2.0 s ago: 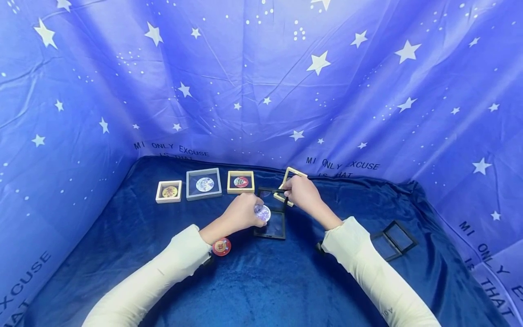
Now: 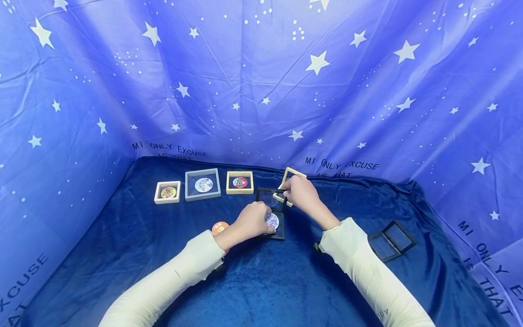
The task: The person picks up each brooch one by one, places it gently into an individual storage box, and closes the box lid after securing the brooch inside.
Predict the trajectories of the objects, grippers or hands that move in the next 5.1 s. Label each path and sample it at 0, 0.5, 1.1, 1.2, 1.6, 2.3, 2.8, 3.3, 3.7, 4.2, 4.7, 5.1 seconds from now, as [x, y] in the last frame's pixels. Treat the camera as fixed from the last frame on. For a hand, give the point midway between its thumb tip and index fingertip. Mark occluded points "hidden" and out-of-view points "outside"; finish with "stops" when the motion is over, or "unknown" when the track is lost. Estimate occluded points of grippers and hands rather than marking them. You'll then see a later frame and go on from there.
left hand: [281, 224] [281, 225] [281, 224] [282, 224] [283, 220] [277, 190] [269, 183] [266, 194] stops

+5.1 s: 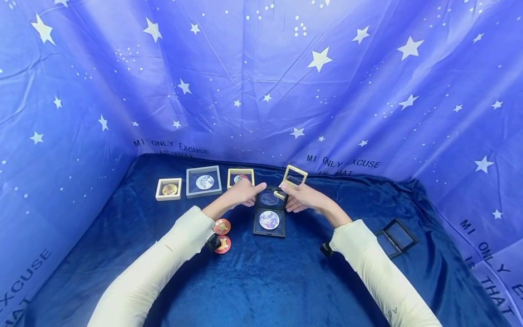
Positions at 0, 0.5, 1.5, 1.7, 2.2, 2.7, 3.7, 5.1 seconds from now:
left hand: [268, 192] [268, 194] [269, 210] [268, 213] [267, 217] [267, 221] [266, 225] [266, 228]
right hand: [289, 193] [289, 193] [288, 210] [288, 214] [287, 219] [286, 223] stops

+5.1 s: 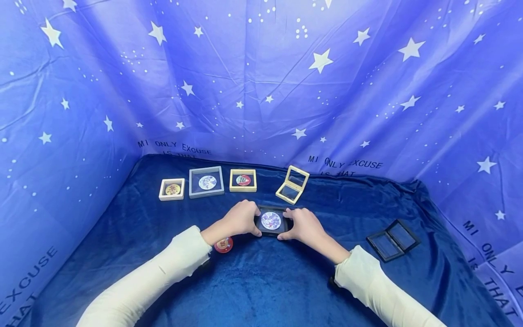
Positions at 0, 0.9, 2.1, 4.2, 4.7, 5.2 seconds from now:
purple and white round brooch: [271, 221] [271, 221] [271, 221] [270, 221] [260, 211] [235, 202]
large black display box: [271, 223] [271, 222] [272, 223] [271, 222] [260, 212] [235, 203]
left hand: [268, 228] [268, 228] [266, 224] [263, 221] [252, 211] [229, 199]

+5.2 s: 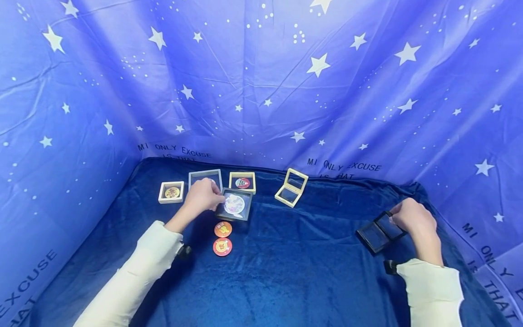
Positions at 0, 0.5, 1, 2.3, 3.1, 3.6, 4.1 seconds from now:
purple and white round brooch: [234, 204] [213, 206] [194, 211] [176, 214] stops
large black display box: [234, 205] [213, 207] [195, 213] [175, 215] stops
small black display box: hidden [357, 209] [330, 200] [277, 202] [269, 211] stops
left hand: [228, 201] [206, 203] [186, 210] [166, 215] stops

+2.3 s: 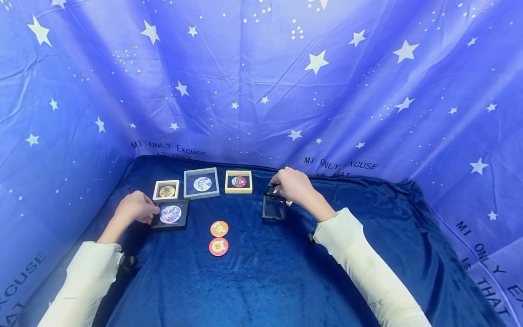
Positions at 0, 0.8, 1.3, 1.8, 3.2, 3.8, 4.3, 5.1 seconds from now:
small black display box: [275, 202] [266, 211] stops
left hand: [161, 215] [160, 215] [160, 215] [160, 215] [222, 212] [227, 229] stops
right hand: [280, 187] [268, 195] [267, 196] [268, 196] [283, 197] stops

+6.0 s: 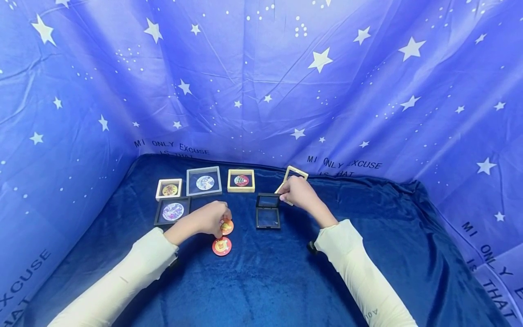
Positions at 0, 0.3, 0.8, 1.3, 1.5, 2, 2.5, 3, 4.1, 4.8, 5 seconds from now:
orange round brooch: [226, 226] [226, 226] [228, 224] [237, 219] [241, 217] [250, 214] [259, 214] [265, 214] stops
left hand: [231, 231] [232, 231] [233, 227] [243, 222] [247, 220] [258, 216] [267, 216] [272, 220] stops

